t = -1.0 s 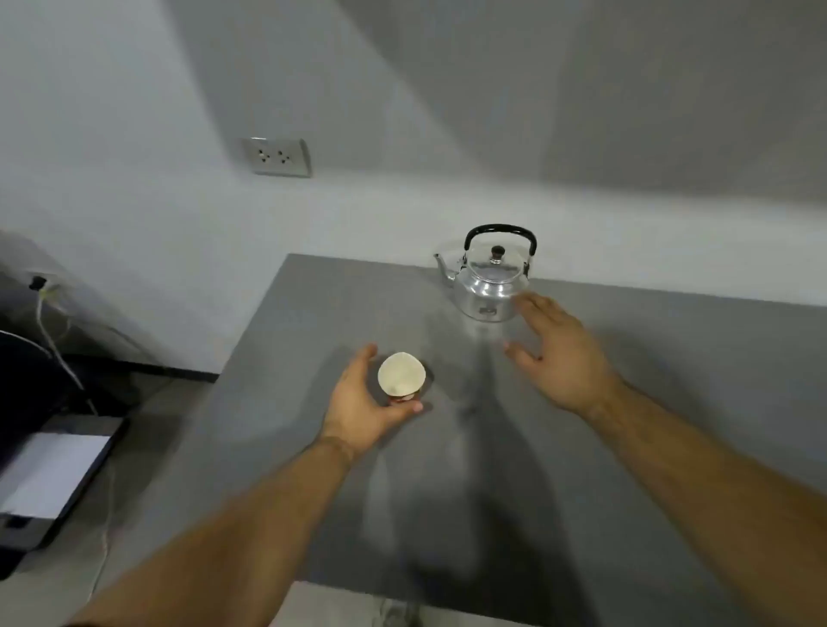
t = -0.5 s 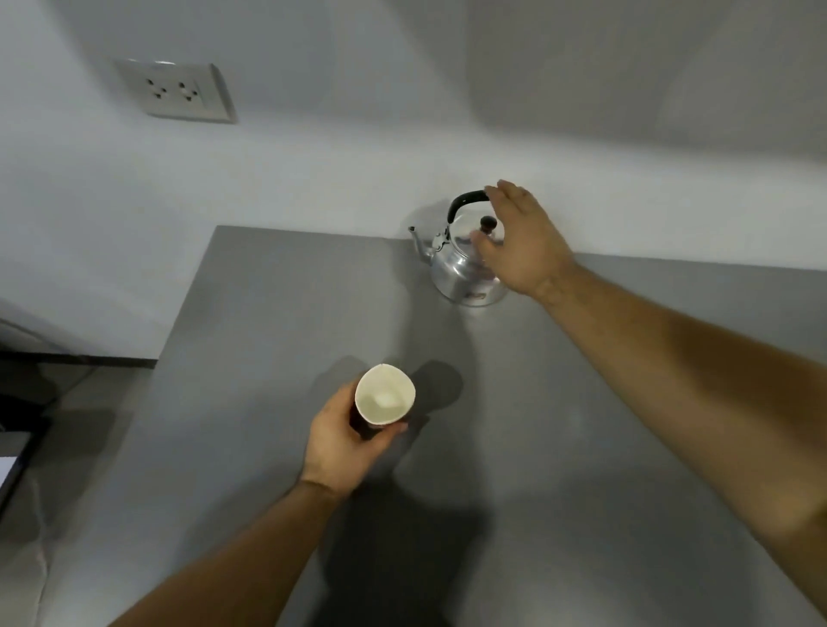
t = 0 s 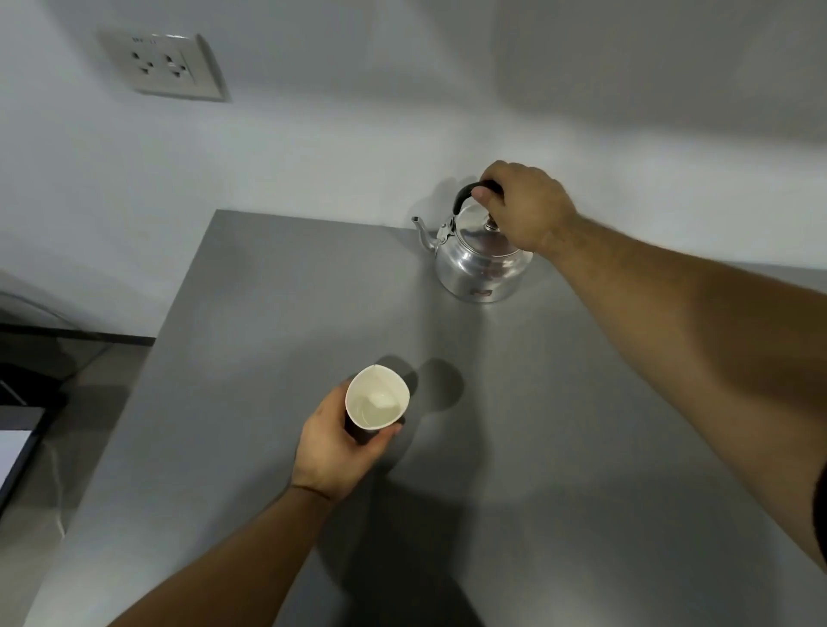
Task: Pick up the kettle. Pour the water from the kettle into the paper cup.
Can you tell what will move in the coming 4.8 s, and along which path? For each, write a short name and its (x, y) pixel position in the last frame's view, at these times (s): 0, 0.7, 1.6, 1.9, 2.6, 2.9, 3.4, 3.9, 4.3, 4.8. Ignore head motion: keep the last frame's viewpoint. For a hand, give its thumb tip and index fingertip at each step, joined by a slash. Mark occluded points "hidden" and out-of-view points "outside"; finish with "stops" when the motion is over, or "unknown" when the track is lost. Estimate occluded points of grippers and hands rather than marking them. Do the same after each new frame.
silver metal kettle with black handle: (482, 260) (506, 317) (516, 422) (516, 418) (527, 401) (530, 396) (535, 392) (542, 384) (518, 412) (495, 386)
right hand: (477, 188)/(484, 191) (509, 227)/(496, 211) (422, 355)/(413, 353) (403, 354)/(414, 360) (393, 354)/(419, 361) (397, 349)/(420, 354) (404, 345)/(422, 351) (415, 339)/(403, 332) (404, 359)/(412, 363) (476, 321)/(468, 322)

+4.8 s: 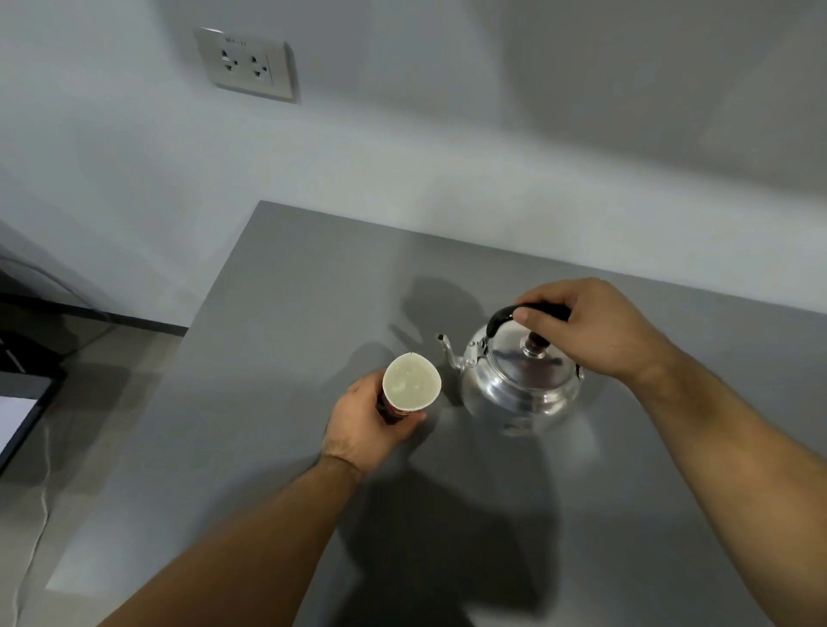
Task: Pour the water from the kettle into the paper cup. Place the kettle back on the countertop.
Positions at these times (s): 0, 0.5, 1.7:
silver metal kettle with black handle: (521, 380) (503, 294) (499, 261)
right hand: (516, 315)/(508, 315) (508, 239)/(501, 243) (498, 200)/(494, 201)

